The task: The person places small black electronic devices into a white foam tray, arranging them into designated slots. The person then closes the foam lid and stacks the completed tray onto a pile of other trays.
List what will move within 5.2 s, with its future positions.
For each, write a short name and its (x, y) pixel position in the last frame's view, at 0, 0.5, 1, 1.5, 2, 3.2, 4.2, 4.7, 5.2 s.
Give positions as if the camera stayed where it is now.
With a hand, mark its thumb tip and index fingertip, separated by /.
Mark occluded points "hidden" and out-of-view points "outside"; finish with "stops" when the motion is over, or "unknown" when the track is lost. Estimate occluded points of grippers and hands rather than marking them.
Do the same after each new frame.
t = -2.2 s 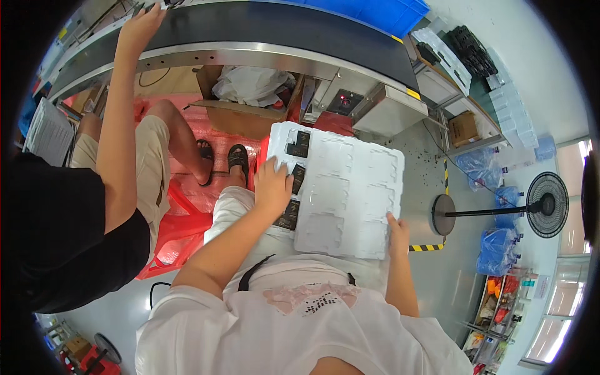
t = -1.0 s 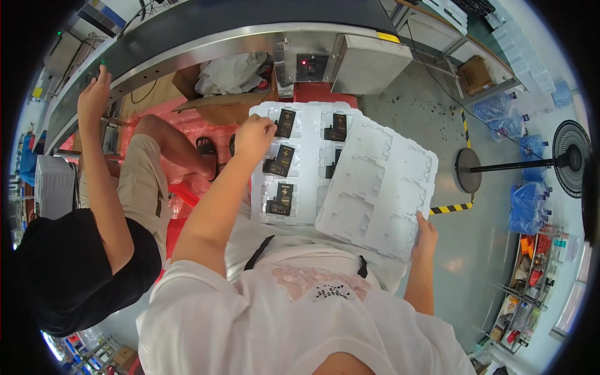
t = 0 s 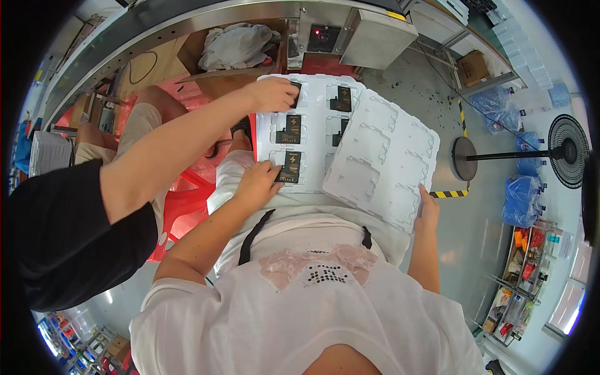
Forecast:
white foam tray: (382, 159) (384, 160) (389, 147) (381, 150) (412, 153) (398, 158) (379, 146) (311, 133) (308, 133)
white foam tray with six batteries: (309, 134) (309, 134) (309, 134) (309, 134) (309, 134) (309, 134) (309, 134) (313, 162) (316, 190)
left hand: (280, 185)/(278, 171) (277, 172)/(272, 170) (272, 177)/(259, 163) (282, 166)/(252, 147) (276, 179)/(254, 157) (288, 156)/(280, 160) (271, 175)/(260, 167) (267, 166)/(263, 170) (265, 159)/(268, 159)
right hand: (421, 186)/(419, 189) (421, 187)/(419, 188) (428, 179)/(421, 177) (422, 181)/(416, 179) (434, 190)/(426, 185) (428, 191)/(419, 188) (423, 178)/(412, 176) (354, 149)/(362, 148) (359, 144)/(365, 153)

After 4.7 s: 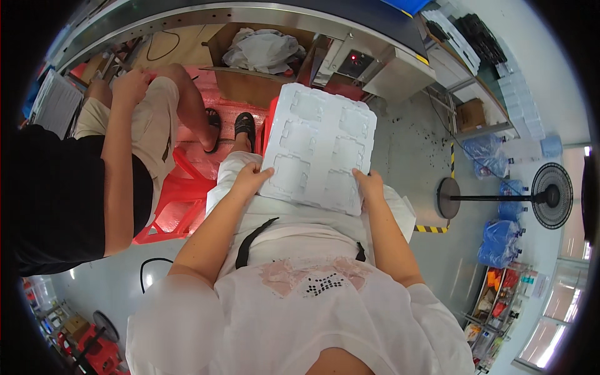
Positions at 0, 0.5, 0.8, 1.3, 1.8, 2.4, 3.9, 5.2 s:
white foam tray: (319, 147) (317, 146) (323, 146) (286, 152) (230, 115) (225, 130) (213, 153) (319, 143)
white foam tray with six batteries: (316, 175) (311, 201) (317, 198) (278, 222) (287, 97) (278, 114) (264, 136) hidden
left hand: (272, 170)/(267, 173) (275, 161)/(277, 162) (280, 147)/(286, 150) (222, 138)/(234, 141) (163, 132)/(184, 119) (156, 150)/(181, 137) (147, 176)/(168, 164) (278, 134)/(264, 138)
right hand: (354, 170)/(361, 171) (361, 166)/(364, 176) (374, 160)/(366, 163) (340, 153)/(332, 154) (281, 193)/(272, 179) (286, 169)/(285, 151) (286, 168)/(297, 155) (359, 161)/(363, 164)

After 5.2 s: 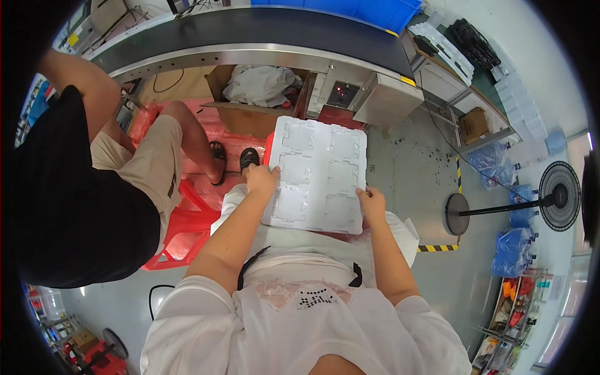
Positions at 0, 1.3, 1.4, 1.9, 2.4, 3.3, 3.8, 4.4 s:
black L-shaped battery: hidden hidden hidden hidden (295, 158) (303, 128) (305, 138) (304, 137)
left hand: (277, 168)/(265, 172) (273, 202)/(273, 204) (276, 203)/(274, 205) (263, 221)/(261, 213) (278, 211)/(269, 187) (282, 205)/(270, 180) stops
right hand: (358, 189)/(363, 192) (359, 210)/(356, 216) (360, 215)/(360, 218) (357, 195)/(362, 192) (320, 175)/(323, 172) (312, 125)/(309, 121) (298, 155)/(299, 135) (303, 161)/(304, 143)

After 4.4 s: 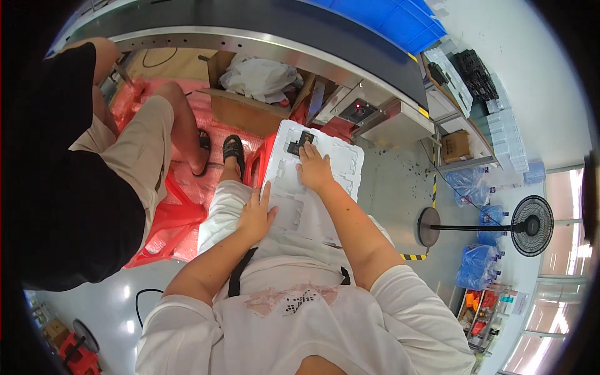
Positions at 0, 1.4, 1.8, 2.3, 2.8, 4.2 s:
black L-shaped battery: hidden outside outside (324, 20) (348, 120) (342, 161)
black L-shaped battery: hidden outside outside outside hidden (295, 178)
left hand: (275, 209)/(265, 182) (274, 209)/(264, 182) (302, 191)/(299, 168) (317, 117)/(322, 102) (266, 4)/(278, 1) (293, 172)/(298, 157)
right hand: (299, 167)/(301, 149) (294, 165)/(299, 154) (302, 169)/(307, 141) (328, 26)/(339, 20) (368, 117)/(368, 106) (324, 184)/(333, 169)

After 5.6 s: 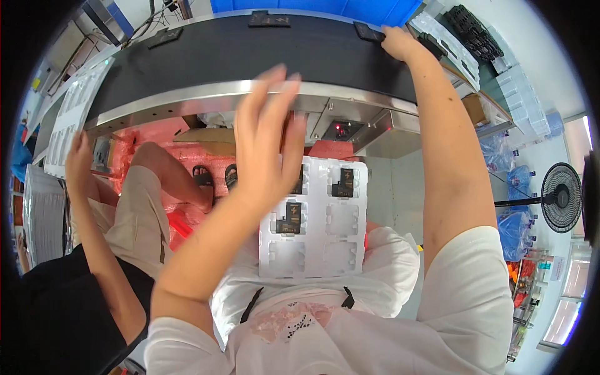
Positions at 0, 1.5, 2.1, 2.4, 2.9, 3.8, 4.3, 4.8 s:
white foam tray: (77, 114) (77, 114) (77, 114) (77, 114) (77, 114) (395, 106) (350, 123) (305, 225)
black L-shaped battery: (368, 33) (338, 219) (340, 220) (340, 220) (340, 220) (338, 217) (340, 214) hidden
black L-shaped battery: (269, 20) (285, 253) (291, 257) (292, 256) (288, 252) (288, 252) (288, 252) hidden
black L-shaped battery: (165, 37) hidden (374, 32) (409, 49) (372, 245) (336, 247) (336, 247) hidden
left hand: (300, 118)/(292, 78) (280, 239)/(280, 236) (289, 252)/(281, 235) (289, 260)/(260, 226) (278, 266)/(275, 255) (368, 110)/(362, 110) (264, 192)/(283, 163) (177, 248)/(198, 225)
right hand: (380, 40)/(386, 31) (343, 227)/(336, 215) (380, 35)/(382, 21) (407, 51)/(416, 37) (388, 238)/(383, 228) (335, 214)/(344, 214) (337, 212)/(349, 208) (377, 243)/(362, 227)

